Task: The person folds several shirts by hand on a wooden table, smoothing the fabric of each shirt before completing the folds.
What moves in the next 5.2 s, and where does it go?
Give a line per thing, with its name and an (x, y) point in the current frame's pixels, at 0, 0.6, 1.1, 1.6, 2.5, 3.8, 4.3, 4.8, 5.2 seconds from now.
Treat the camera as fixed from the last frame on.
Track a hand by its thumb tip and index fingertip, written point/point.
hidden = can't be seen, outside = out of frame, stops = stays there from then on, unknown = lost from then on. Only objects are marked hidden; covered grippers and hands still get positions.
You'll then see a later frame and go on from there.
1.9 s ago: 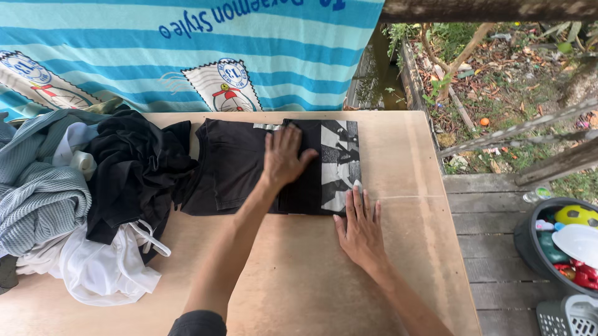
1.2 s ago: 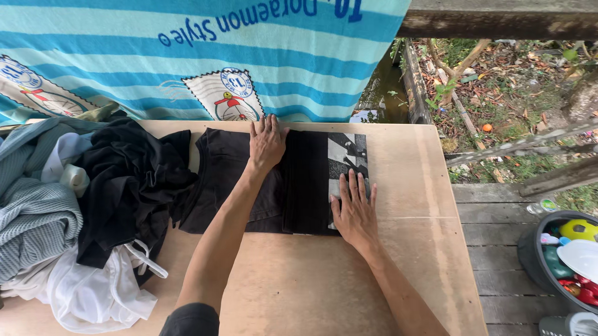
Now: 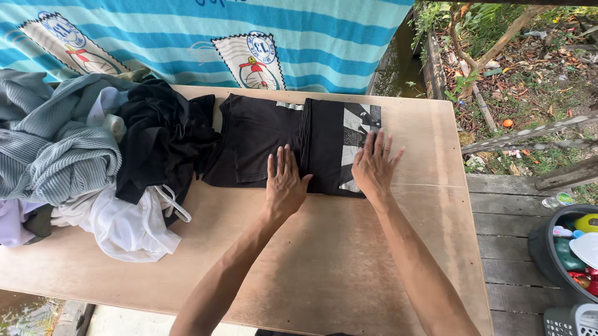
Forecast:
black Beatles T-shirt: (295, 147) (295, 143) (294, 144) (306, 148) (348, 168) (352, 175) (354, 175) (347, 175) (349, 172)
left hand: (311, 175)/(290, 150) (346, 185)/(332, 152) (347, 144)/(337, 120) (362, 154)/(346, 127) (369, 146)/(360, 126) (371, 140)/(366, 120) (373, 141)/(369, 120) (398, 153)/(386, 130) (372, 127)/(365, 108)
right hand: (361, 150)/(372, 131) (388, 143)/(395, 125) (378, 137)/(383, 129) (384, 149)/(388, 135) (406, 141)/(423, 124) (401, 141)/(411, 123) (424, 131)/(448, 116) (406, 158)/(418, 140) (397, 161)/(413, 143)

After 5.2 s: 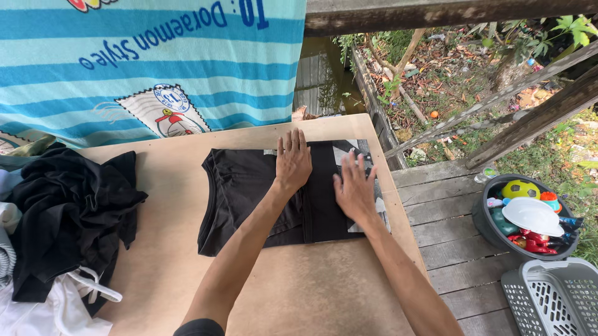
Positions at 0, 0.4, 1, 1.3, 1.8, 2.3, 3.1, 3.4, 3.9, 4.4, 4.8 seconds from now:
black Beatles T-shirt: (293, 196) (297, 197) (297, 199) (295, 199) (296, 199) (295, 198) (249, 192) (249, 195) (251, 191) (252, 193) (257, 193)
left hand: (307, 148)/(296, 131) (301, 139)/(293, 143) (318, 153)/(316, 142) (361, 173)/(357, 152) (361, 160)/(375, 154) (371, 144)/(369, 144) (226, 136)/(225, 135) (203, 154)/(206, 151) (211, 155)/(202, 146) (229, 164)/(225, 148) (247, 170)/(233, 151)
right hand: (335, 177)/(346, 157) (321, 186)/(325, 167) (351, 181)/(359, 165) (362, 194)/(375, 176) (379, 207)/(389, 192) (378, 218)/(388, 202) (223, 228)/(222, 203) (211, 244)/(202, 219) (271, 181)/(275, 166) (266, 169)/(278, 146) (263, 165)/(276, 142)

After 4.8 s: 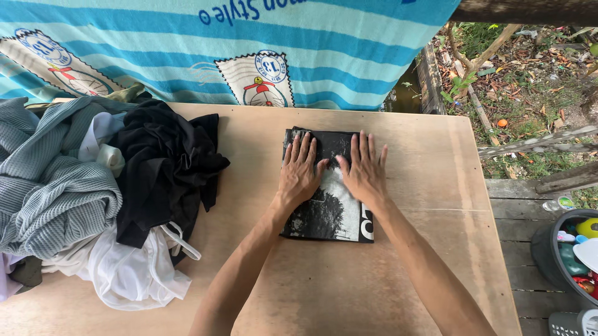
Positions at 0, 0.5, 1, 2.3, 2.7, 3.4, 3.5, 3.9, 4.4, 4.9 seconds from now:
black Beatles T-shirt: (328, 186) (325, 188) (327, 195) (320, 190) (359, 135) (358, 186) (359, 185) (352, 186) (347, 188) (366, 197)
left hand: (325, 161)/(312, 138) (339, 194)/(333, 168) (319, 190)/(294, 167) (298, 145)/(300, 134) (323, 117)/(325, 101) (337, 191)/(316, 171) (338, 191)/(322, 169) (325, 178)/(319, 165) (308, 226)/(295, 200) (306, 167)/(301, 153)
right hand: (339, 158)/(355, 135) (334, 229)/(346, 200) (335, 224)/(348, 197) (359, 151)/(359, 138) (410, 116)/(415, 104) (391, 182)/(392, 169) (387, 186)/(389, 171) (379, 209)/(378, 190) (373, 143)/(378, 131) (423, 185)/(430, 186)

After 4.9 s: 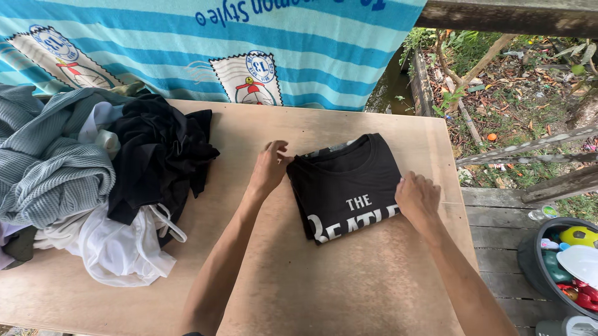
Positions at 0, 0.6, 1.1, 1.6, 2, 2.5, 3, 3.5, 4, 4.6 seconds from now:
black Beatles T-shirt: (347, 189) (349, 186) (352, 186) (352, 177) (343, 182) (344, 184) (335, 186) (348, 189) (353, 172) (355, 173)
left hand: (290, 158)/(286, 145) (285, 159)/(284, 147) (307, 161)/(301, 148) (317, 150)/(289, 132) (363, 177)/(364, 156) (383, 134)/(364, 142) (365, 126)/(356, 120) (295, 164)/(292, 148) (309, 130)/(303, 125) (308, 129)/(302, 120)
right hand: (402, 179)/(408, 180) (387, 127)/(388, 128) (389, 132)/(392, 126) (379, 144)/(385, 126) (361, 190)/(376, 165) (358, 191)/(376, 168) (362, 181)/(374, 162) (377, 145)/(380, 141) (394, 127)/(394, 127) (394, 133)/(400, 123)

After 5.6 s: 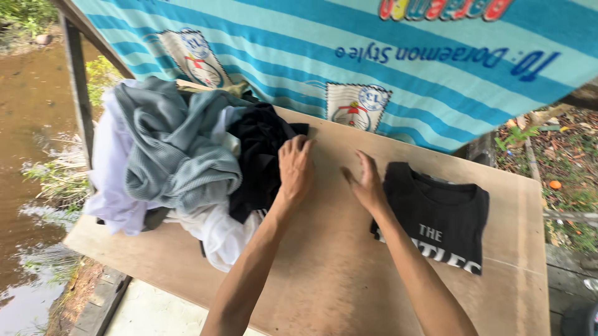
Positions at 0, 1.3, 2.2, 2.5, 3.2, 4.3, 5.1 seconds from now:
black Beatles T-shirt: (433, 218) (433, 218) (433, 218) (428, 220) (425, 230) (506, 157) (381, 173)
black garment with pink tag: (263, 154) (349, 141) (390, 189) (361, 169) stops
left hand: (306, 159)/(313, 140) (355, 146)/(361, 131) (359, 164)/(362, 160) (415, 194)/(421, 193) (401, 196)/(403, 177) (448, 138)/(448, 118) (314, 134)/(322, 116)
right hand: (342, 171)/(358, 150) (383, 137)/(374, 137) (427, 187)/(433, 182) (450, 216)/(472, 201) (458, 220)/(458, 201) (565, 162)/(583, 151) (445, 161)/(459, 149)

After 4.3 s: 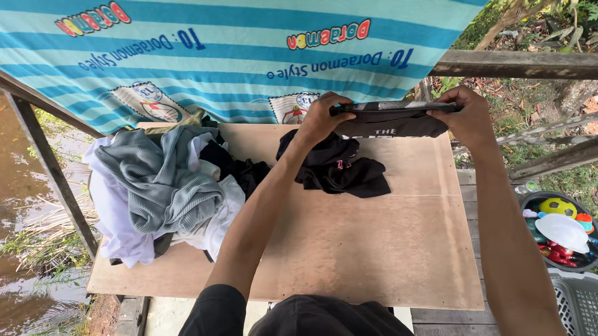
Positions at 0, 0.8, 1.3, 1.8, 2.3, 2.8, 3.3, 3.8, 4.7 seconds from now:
black Beatles T-shirt: (392, 120) (313, 157) (267, 132) (174, 162) (176, 226) (294, 240) (288, 234) stops
pile of mixed clothes: (168, 189) (168, 189) (168, 189) (168, 189) (168, 189) (168, 189) (168, 189) (173, 186) (182, 180)
left hand: (353, 118)/(349, 103) (260, 141)/(261, 125) (214, 104)/(217, 96) (107, 116)/(102, 110) (130, 181)/(129, 173) (265, 207)/(263, 199) (189, 195)/(180, 183) (107, 179)/(89, 164) (147, 164)/(148, 149)
right hand: (431, 113)/(439, 103) (354, 135)/(361, 124) (306, 114)/(315, 105) (220, 125)/(232, 114) (220, 197)/(233, 189) (333, 221)/(346, 219) (232, 235)/(246, 193) (242, 192)/(237, 170) (210, 168)/(210, 156)

